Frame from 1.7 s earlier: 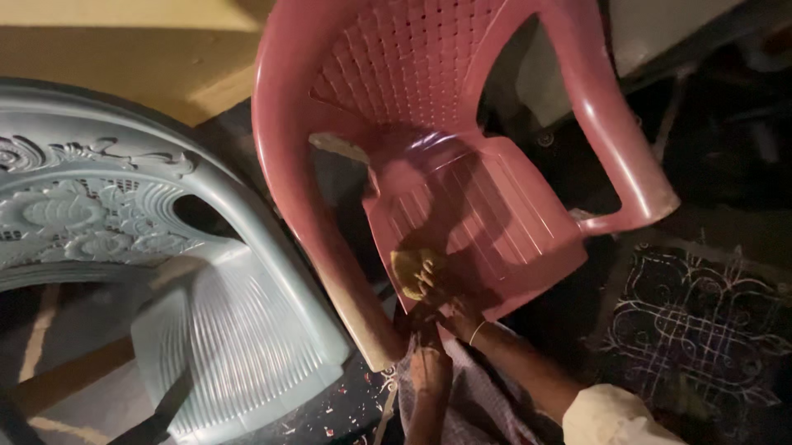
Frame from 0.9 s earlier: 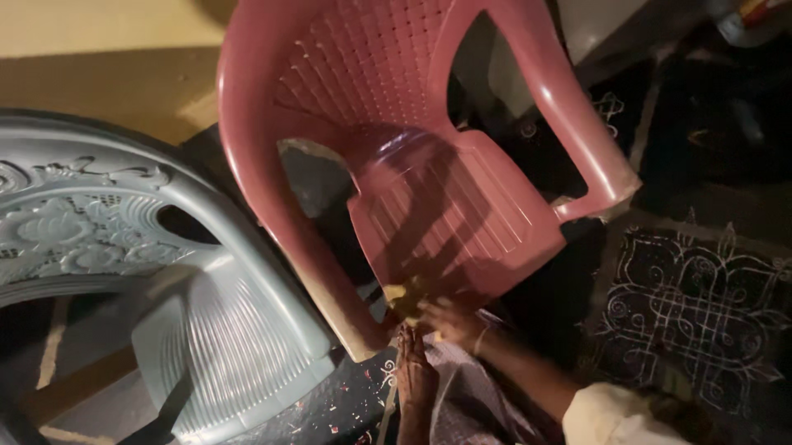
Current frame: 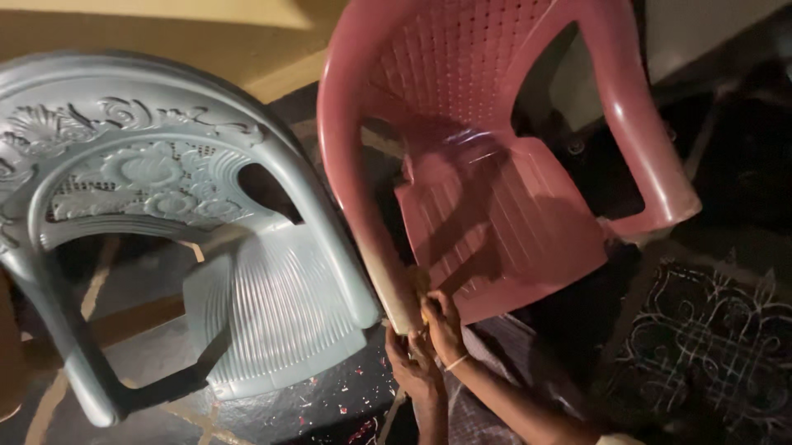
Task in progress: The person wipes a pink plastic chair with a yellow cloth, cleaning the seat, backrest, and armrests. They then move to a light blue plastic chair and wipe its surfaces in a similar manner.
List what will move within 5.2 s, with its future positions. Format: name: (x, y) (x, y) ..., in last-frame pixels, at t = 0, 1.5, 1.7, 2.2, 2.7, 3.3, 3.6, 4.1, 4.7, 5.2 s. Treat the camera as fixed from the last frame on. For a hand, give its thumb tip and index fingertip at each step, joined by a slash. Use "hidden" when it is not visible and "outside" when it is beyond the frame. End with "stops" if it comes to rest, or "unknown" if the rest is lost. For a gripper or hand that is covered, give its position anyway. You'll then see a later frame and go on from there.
yellow cloth: (424, 300) (312, 41) (333, 178) (333, 178) outside (344, 24) (342, 37) outside (638, 133) (681, 214)
left hand: (411, 332)/(388, 325) (409, 329)/(397, 318) (412, 338)/(385, 327) (422, 288)/(406, 268) (417, 287)/(395, 264) (423, 285)/(396, 259) (422, 282)/(397, 258) (418, 286)/(393, 261) stops
right hand: (423, 299)/(424, 295) (322, 91)/(311, 66) (345, 206)/(330, 192) (360, 205)/(340, 191) outside (366, 72)/(347, 37) (360, 86)/(343, 48) (575, 28)/outside (643, 176)/(654, 141) (666, 243)/(689, 215)

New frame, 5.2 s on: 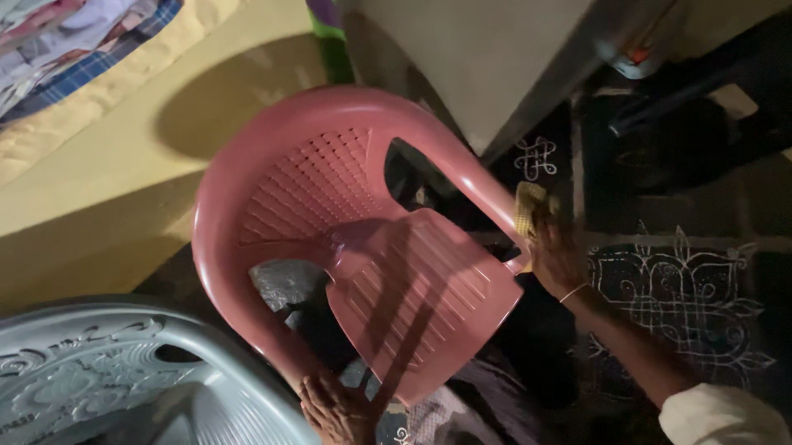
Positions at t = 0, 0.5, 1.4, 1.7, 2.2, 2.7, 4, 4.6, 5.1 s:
yellow cloth: (530, 213) (444, 161) (470, 190) (525, 215) (484, 174) (518, 212) (186, 237) (410, 87) (262, 214)
right hand: (532, 241)/(536, 211) (462, 188)/(454, 157) (494, 218)/(487, 189) (527, 240)/(525, 217) (481, 196)/(497, 166) (516, 225)/(529, 200) (234, 248)/(212, 236) (395, 112)/(411, 90) (284, 234)/(267, 216)

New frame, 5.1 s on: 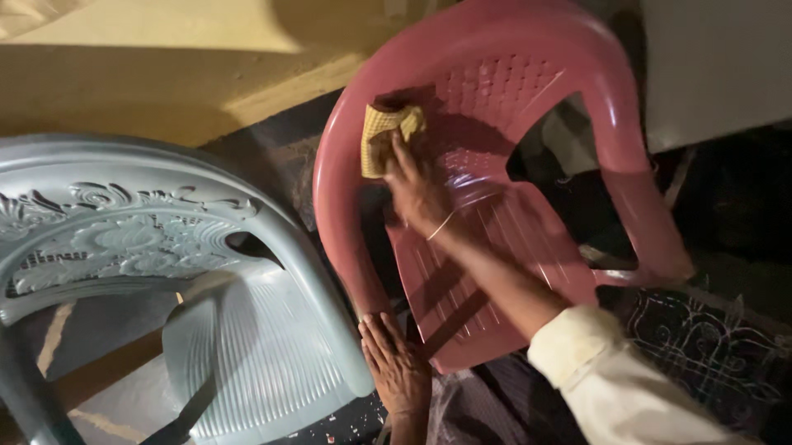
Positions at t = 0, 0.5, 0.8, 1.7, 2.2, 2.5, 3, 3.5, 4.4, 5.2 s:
yellow cloth: (389, 136) (502, 114) (403, 229) (445, 217) (467, 318) (435, 249) (495, 315) (452, 211) (480, 237) (493, 240)
left hand: (407, 343)/(379, 315) (410, 345)/(379, 315) (408, 342)/(379, 314) (407, 331)/(379, 307) (410, 336)/(383, 311) (406, 331)/(380, 308) (409, 337)/(382, 311) (409, 336)/(379, 312) (413, 333)/(382, 313) (423, 332)/(382, 316)
right hand: (399, 168)/(394, 141) (449, 143)/(485, 123) (413, 235)/(422, 210) (452, 242)/(462, 219) (478, 340)/(478, 326) (445, 269)/(438, 255) (505, 333)/(496, 312) (467, 247)/(462, 231) (485, 270)/(488, 240) (503, 266)/(503, 238)

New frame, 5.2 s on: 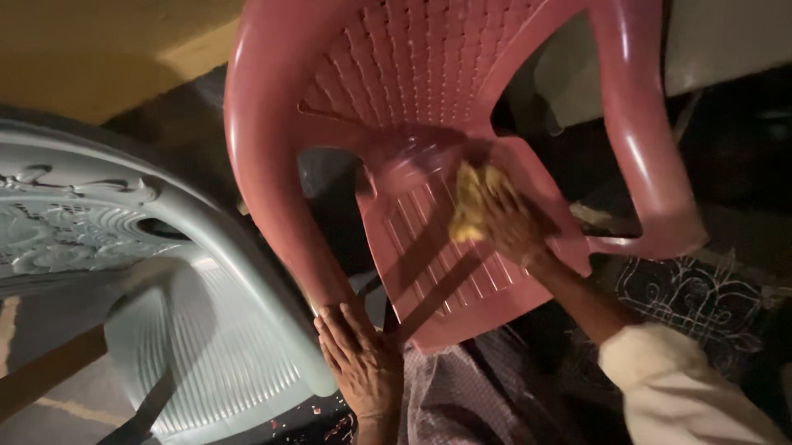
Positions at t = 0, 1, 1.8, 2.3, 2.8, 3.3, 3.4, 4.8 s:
yellow cloth: (473, 201) (523, 192) (433, 152) (378, 252) (478, 302) (441, 322) (437, 321) (535, 290)
left hand: (389, 319)/(339, 306) (384, 326)/(342, 307) (380, 325)/(340, 304) (378, 326)/(342, 303) (368, 327)/(333, 304) (368, 329)/(337, 302) (366, 326)/(334, 302) (419, 341)/(388, 299)
right hand: (484, 230)/(484, 199) (525, 231)/(533, 196) (415, 184)/(432, 153) (393, 281)/(387, 264) (501, 328)/(491, 305) (439, 351)/(454, 327) (443, 355)/(444, 328) (544, 302)/(558, 292)

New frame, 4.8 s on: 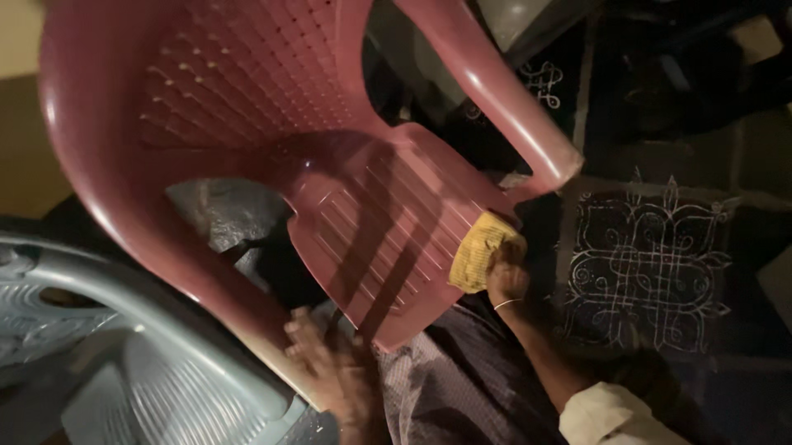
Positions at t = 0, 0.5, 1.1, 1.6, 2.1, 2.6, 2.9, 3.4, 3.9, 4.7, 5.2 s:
yellow cloth: (483, 250) (452, 194) (468, 69) (544, 127) (517, 98) (456, 78) outside outside outside (193, 164) outside
left hand: (364, 335)/(317, 306) (416, 310)/(405, 287) (424, 300)/(407, 280) (512, 200)/(480, 184) (506, 121)/(495, 124) (191, 0)/(106, 4) outside (162, 28)/outside (334, 334)/(274, 328) (336, 330)/(287, 311) (342, 336)/(288, 320)
right hand: (494, 258)/(503, 244) (462, 190)/(460, 176) (499, 72)/(482, 47) (566, 116)/(570, 107) (536, 142)/(540, 101) (484, 103)/(480, 58) outside outside outside (211, 188)/(178, 195) outside

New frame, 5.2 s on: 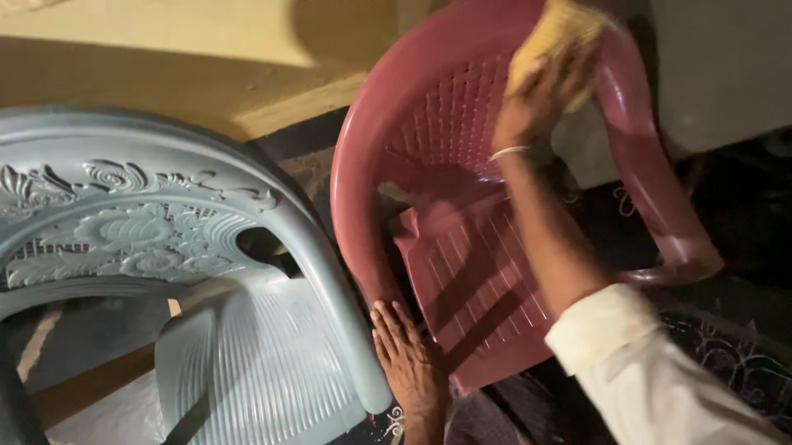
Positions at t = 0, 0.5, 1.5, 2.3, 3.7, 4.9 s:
yellow cloth: (556, 47) (435, 111) (382, 295) (381, 332) (372, 311) (400, 297)
left hand: (427, 341)/(391, 304) (426, 335)/(393, 301) (438, 333)/(400, 310) (364, 369)/(359, 356) (364, 369)/(373, 360) (460, 352)/(396, 319)
right hand: (547, 58)/(583, 30) (429, 128)/(436, 97) (407, 306)/(388, 295) (384, 380)/(377, 365) (383, 334)/(376, 314) (416, 316)/(416, 306)

